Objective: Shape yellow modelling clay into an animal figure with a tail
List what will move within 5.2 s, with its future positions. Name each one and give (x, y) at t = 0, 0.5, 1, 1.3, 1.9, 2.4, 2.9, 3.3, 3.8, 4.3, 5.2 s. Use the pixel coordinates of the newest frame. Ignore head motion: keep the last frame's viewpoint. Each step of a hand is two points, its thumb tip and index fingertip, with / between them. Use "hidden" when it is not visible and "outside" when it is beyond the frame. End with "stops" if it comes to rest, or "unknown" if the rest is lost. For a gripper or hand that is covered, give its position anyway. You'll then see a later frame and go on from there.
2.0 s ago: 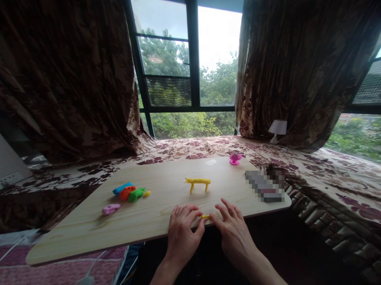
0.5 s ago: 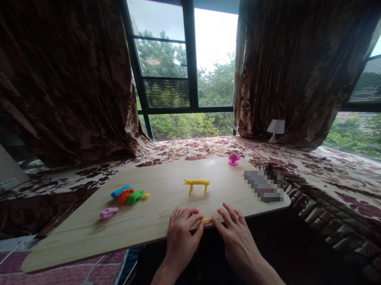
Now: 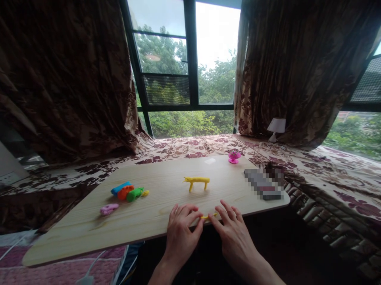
left hand: (202, 219)/(205, 218) (196, 219)/(202, 209) (200, 221)/(204, 217) (199, 220)/(204, 218) (201, 221)/(205, 215) (200, 219)/(203, 218) (199, 217)/(203, 216) (202, 217)/(205, 216) (201, 217)/(204, 217) (201, 218)/(204, 217) (198, 217)/(203, 211)
right hand: (218, 231)/(209, 216) (215, 234)/(207, 218) (216, 228)/(207, 215) (226, 225)/(213, 209) (220, 231)/(211, 216) (219, 232)/(210, 215) (222, 228)/(210, 213) (227, 227)/(213, 212) (225, 227)/(214, 213) (225, 226)/(215, 211) (220, 230)/(211, 215)

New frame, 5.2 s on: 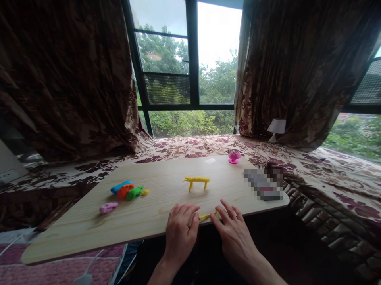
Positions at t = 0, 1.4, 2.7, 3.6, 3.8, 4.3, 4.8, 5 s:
right hand: (219, 229)/(210, 214) (212, 226)/(204, 215) (217, 228)/(206, 213) (220, 225)/(209, 214) (218, 223)/(209, 213) (216, 224)/(209, 213) (224, 221)/(212, 207) (223, 226)/(212, 213)

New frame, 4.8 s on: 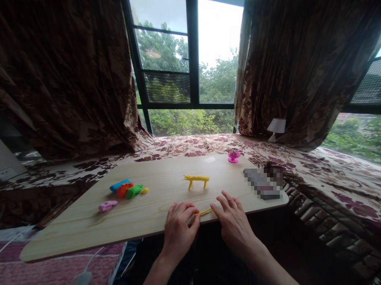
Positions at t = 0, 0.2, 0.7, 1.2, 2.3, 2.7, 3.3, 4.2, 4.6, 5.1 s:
right hand: (224, 221)/(212, 207) (224, 226)/(212, 212) (223, 223)/(212, 210) (226, 222)/(214, 207) (225, 219)/(214, 207) (223, 216)/(214, 206) (226, 213)/(216, 200) (222, 222)/(212, 210) (221, 226)/(209, 211) (219, 223)/(209, 211)

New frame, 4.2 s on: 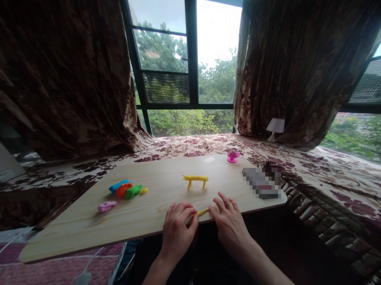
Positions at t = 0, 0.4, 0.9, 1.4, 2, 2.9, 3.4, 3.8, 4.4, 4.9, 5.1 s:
left hand: (196, 216)/(199, 215) (196, 216)/(198, 216) (195, 216)/(198, 217) (195, 216)/(198, 216) (195, 217)/(199, 217) (188, 213)/(194, 207) (192, 216)/(196, 215) (187, 214)/(192, 209) (187, 215)/(193, 209) (191, 214)/(196, 208) (187, 215)/(193, 206)
right hand: (221, 221)/(210, 210) (219, 225)/(208, 211) (217, 222)/(207, 211) (216, 219)/(207, 207) (214, 225)/(204, 212) (209, 226)/(201, 214) (205, 222)/(199, 210) (204, 228)/(196, 216) (203, 224)/(197, 213) stops

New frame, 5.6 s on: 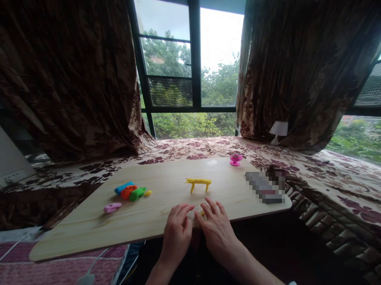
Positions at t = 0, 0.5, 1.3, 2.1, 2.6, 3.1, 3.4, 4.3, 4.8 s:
left hand: (188, 218)/(196, 207) (186, 218)/(195, 207) (194, 216)/(197, 213) (180, 217)/(187, 211) (181, 217)/(188, 212) (180, 218)/(188, 212) (180, 218)/(188, 211) (187, 215)/(191, 208) (192, 214)/(193, 214)
right hand: (202, 228)/(196, 215) (201, 231)/(196, 216) (227, 217)/(212, 203) (204, 230)/(196, 218) (203, 229)/(195, 217) (199, 229)/(192, 216) (199, 230)/(192, 217) (215, 216)/(203, 204) (209, 226)/(197, 213)

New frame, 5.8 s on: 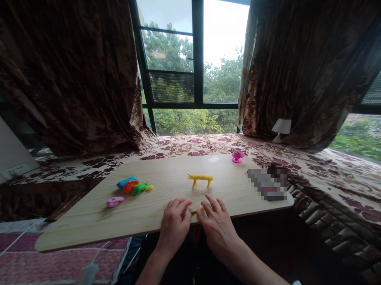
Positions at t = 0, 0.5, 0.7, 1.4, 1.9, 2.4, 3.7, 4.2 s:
left hand: (188, 210)/(194, 204) (194, 210)/(196, 208) (198, 212)/(198, 210) (194, 215)/(197, 215) stops
right hand: (203, 222)/(198, 211) (214, 212)/(205, 203) (214, 213)/(205, 205) (211, 227)/(201, 214) (227, 215)/(214, 201) (223, 222)/(210, 210) (228, 222)/(215, 209) (226, 223)/(215, 208)

